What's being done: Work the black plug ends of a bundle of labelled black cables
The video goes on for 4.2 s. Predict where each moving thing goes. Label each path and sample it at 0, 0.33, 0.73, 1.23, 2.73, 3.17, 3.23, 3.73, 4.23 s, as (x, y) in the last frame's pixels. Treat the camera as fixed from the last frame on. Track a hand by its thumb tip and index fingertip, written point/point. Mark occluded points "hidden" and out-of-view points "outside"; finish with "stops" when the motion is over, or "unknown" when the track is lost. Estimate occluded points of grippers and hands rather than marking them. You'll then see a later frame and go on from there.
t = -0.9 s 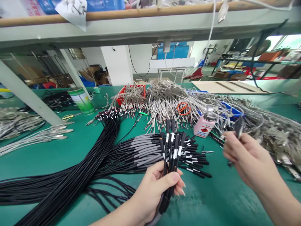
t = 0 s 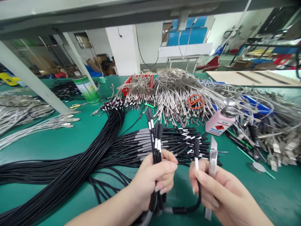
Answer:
bundle of black cables with white labels and black plugs: (158, 160) (160, 162) (161, 163) (178, 173) (179, 176) (175, 173) stops
slim metal utility knife: (212, 173) (205, 173) (216, 170) (215, 165) (212, 176) (210, 172) (213, 175) (211, 179) (210, 179)
left hand: (178, 163)/(176, 163) (184, 165)/(187, 164) (186, 171)/(187, 172) (199, 187)/(194, 193) (200, 186)/(194, 191) (188, 177)/(192, 194) (188, 178)/(192, 194) (194, 182)/(188, 191) (193, 182)/(190, 195)
right hand: (194, 168)/(194, 181) (187, 179)/(188, 190) (195, 171)/(195, 182) (201, 162)/(197, 173) (194, 173)/(191, 186) (203, 168)/(191, 166) (202, 168)/(191, 164) (197, 182)/(192, 173) (192, 178)/(190, 172)

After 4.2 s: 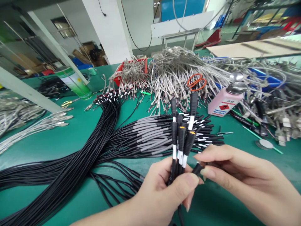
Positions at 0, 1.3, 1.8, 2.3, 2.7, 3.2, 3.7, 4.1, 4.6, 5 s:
slim metal utility knife: (219, 166) (213, 174) (213, 173) (214, 171) (214, 172) (217, 175) (222, 180) (218, 177) (215, 177) (214, 177)
left hand: (200, 173)/(196, 185) (194, 175)/(201, 211) (192, 175)/(202, 206) (196, 178)/(199, 194) (199, 182)/(194, 191) (198, 179)/(198, 194) (196, 178)/(202, 203) (195, 178)/(202, 203) (196, 180)/(202, 206) (196, 179)/(201, 205)
right hand: (198, 167)/(195, 162) (202, 182)/(199, 173) (201, 183)/(198, 172) (199, 176)/(189, 157) (203, 180)/(201, 174) (202, 179)/(199, 173) (203, 182)/(199, 175) (202, 181)/(198, 172) (204, 186)/(202, 175) (203, 187)/(201, 177)

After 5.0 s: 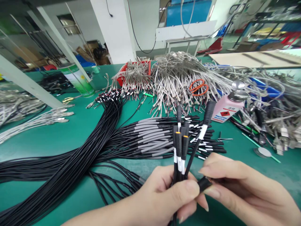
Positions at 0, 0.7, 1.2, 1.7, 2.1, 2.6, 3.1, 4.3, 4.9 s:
slim metal utility knife: (218, 181) (228, 171) (220, 179) (221, 178) (225, 181) (225, 181) (227, 184) (226, 175) (221, 178)
left hand: (200, 182)/(204, 209) (206, 189)/(189, 190) (213, 197)/(188, 191) (210, 193)/(190, 190) (205, 186)/(194, 191) (204, 182)/(202, 196) (203, 181)/(203, 198) (220, 198)/(190, 191) (214, 192)/(188, 189)
right hand: (205, 191)/(206, 180) (218, 177)/(209, 166) (204, 186)/(199, 173) (204, 184)/(202, 174) (205, 184)/(199, 171) (206, 186)/(200, 175) (205, 186)/(203, 178) (210, 180)/(211, 177) (214, 175)/(203, 165)

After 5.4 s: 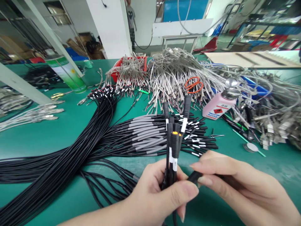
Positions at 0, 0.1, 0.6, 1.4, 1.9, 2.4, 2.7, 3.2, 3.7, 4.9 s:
bundle of black cables with white labels and black plugs: (173, 168) (172, 168) (173, 169) (172, 168) (176, 171) (173, 167) (180, 167) (177, 165) stops
slim metal utility knife: (221, 178) (221, 179) (214, 172) (222, 171) (216, 170) (219, 171) (218, 173) (221, 166) (222, 169) (224, 166)
left hand: (203, 186)/(184, 189) (201, 182)/(186, 190) (199, 180)/(186, 191) (195, 176)/(193, 194) (208, 187)/(187, 193) (198, 177)/(192, 190) (205, 188)/(195, 186) (201, 186)/(190, 182) (199, 183)/(193, 180) (198, 180)/(192, 179)
right hand: (199, 177)/(194, 173) (201, 179)/(195, 175) (198, 178)/(194, 168) (205, 185)/(197, 170) (202, 176)/(203, 179) (204, 160)/(195, 161) (201, 164)/(192, 163) (205, 163)/(206, 161) (199, 167)/(197, 170) (203, 160)/(201, 163)

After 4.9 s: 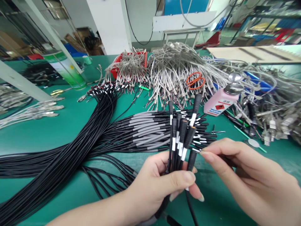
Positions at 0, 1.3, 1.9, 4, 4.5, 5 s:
slim metal utility knife: (226, 161) (223, 160) (216, 163) (219, 156) (223, 157) (221, 151)
right hand: (205, 154)/(202, 158) (201, 158)/(199, 163) (198, 158)/(192, 157) (209, 151)/(202, 154) (214, 172)/(187, 158) (217, 141)/(190, 134)

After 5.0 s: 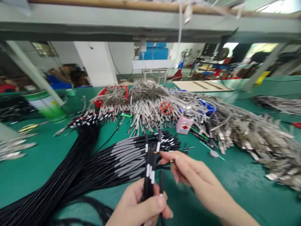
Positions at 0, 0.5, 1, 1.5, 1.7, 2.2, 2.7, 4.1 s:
slim metal utility knife: (178, 168) (180, 182) (179, 180) (182, 176) (181, 176) (183, 176) (180, 186) (183, 177)
left hand: (169, 201)/(161, 202) (163, 194)/(157, 198) (165, 195)/(157, 198) (166, 196)/(159, 199) (166, 195)/(158, 199) (166, 194)/(159, 198) (163, 188)/(159, 192) (165, 189)/(158, 196)
right hand: (173, 161)/(159, 157) (167, 185)/(166, 189) (167, 183)/(168, 191) (167, 177)/(169, 183) (166, 176)/(167, 183) (170, 178)/(171, 186) (167, 185)/(172, 190) (171, 177)/(170, 180)

